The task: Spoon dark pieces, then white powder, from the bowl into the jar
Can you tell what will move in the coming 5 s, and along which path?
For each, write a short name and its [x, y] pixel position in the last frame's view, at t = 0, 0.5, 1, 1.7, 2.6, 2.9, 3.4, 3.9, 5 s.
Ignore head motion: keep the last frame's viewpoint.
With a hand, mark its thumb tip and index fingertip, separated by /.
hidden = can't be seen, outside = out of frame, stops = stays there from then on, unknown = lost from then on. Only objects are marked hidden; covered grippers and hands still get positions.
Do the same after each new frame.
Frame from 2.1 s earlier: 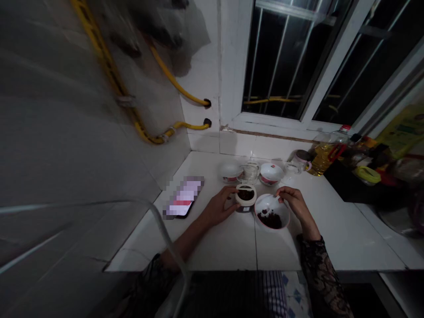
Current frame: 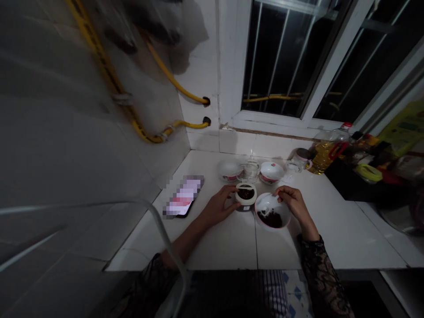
small white plastic spoon: [270, 206] [268, 209] [272, 203] [260, 188] [267, 208] [270, 205] [271, 204] [268, 209] [270, 205]
right hand: [279, 193]/[275, 196] [272, 199]/[268, 203] [281, 193]/[278, 195] [271, 186]/[266, 187] [272, 199]/[266, 202] [278, 193]/[274, 197] [279, 194]/[272, 195] [274, 201]/[268, 204] [278, 195]/[273, 196]

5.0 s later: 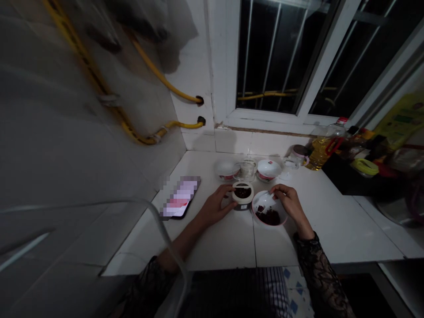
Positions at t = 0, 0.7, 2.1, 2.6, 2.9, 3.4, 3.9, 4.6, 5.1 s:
small white plastic spoon: [267, 202] [260, 183] [266, 200] [265, 208] [267, 206] [269, 198] [257, 185] [265, 206] [267, 205]
right hand: [275, 192]/[270, 194] [272, 177]/[267, 178] [275, 193]/[268, 196] [270, 198]/[266, 201] [273, 193]/[270, 196] [277, 190]/[274, 191] [268, 182]/[263, 182] [271, 193]/[265, 195] [272, 193]/[267, 196]

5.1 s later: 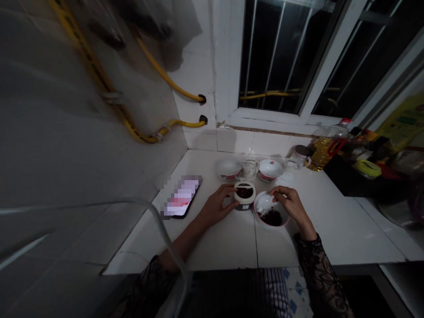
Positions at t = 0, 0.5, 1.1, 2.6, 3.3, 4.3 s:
small white plastic spoon: [268, 206] [267, 209] [270, 201] [270, 198] [268, 209] [270, 195]
right hand: [274, 193]/[269, 196] [272, 199]/[267, 202] [278, 191]/[275, 192] [277, 190]/[272, 192] [271, 198]/[268, 203] [279, 187]/[277, 188]

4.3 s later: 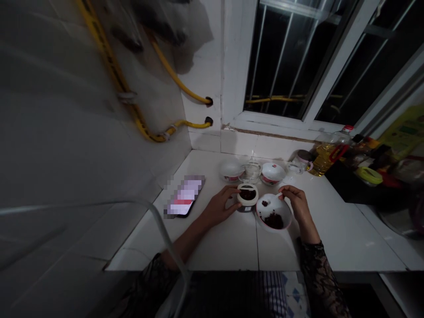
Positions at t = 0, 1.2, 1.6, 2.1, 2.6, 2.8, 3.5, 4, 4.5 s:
small white plastic spoon: [273, 198] [274, 207] [268, 209] [273, 202] [274, 196] [268, 188] [269, 205] [269, 208] [272, 202]
right hand: [281, 191]/[279, 192] [281, 197]/[275, 199] [274, 199]/[269, 202] [282, 193]/[279, 195] [283, 189]/[281, 190] [280, 183]/[275, 183] [277, 197]/[271, 199] [277, 196]/[274, 199] [281, 193]/[278, 195]

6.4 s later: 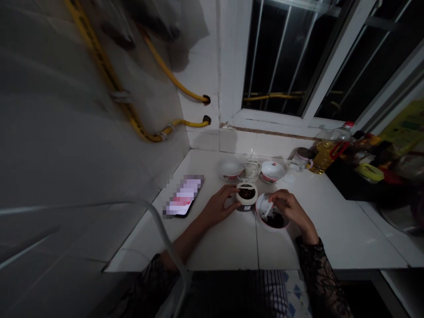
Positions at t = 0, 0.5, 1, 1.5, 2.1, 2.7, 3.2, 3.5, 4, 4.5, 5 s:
small white plastic spoon: [268, 209] [272, 205] [271, 192] [267, 188] [268, 210] [268, 210] [272, 206] [272, 203] [268, 187] [276, 193] [274, 209]
right hand: [273, 200]/[268, 204] [280, 194]/[277, 196] [281, 185]/[278, 186] [282, 190]/[274, 189] [274, 201]/[269, 204] [276, 200]/[270, 203] [280, 196]/[276, 198] [281, 194]/[279, 196] [281, 181]/[277, 181] [288, 188]/[281, 188] [282, 201]/[275, 203]

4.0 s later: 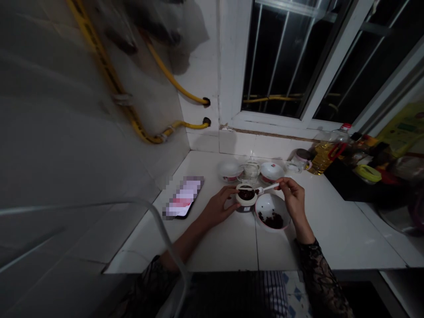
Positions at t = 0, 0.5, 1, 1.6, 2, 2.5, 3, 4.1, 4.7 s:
small white plastic spoon: [267, 188] [275, 194] [273, 210] [270, 210] [268, 210] [271, 206] [273, 198] [255, 191] [267, 199]
right hand: [280, 182]/[276, 182] [287, 188]/[280, 189] [281, 201]/[274, 204] [276, 198]/[271, 202] [274, 200]/[269, 203] [280, 195]/[277, 198] [282, 191]/[280, 192] [265, 190]/[256, 192] [274, 194]/[267, 196]

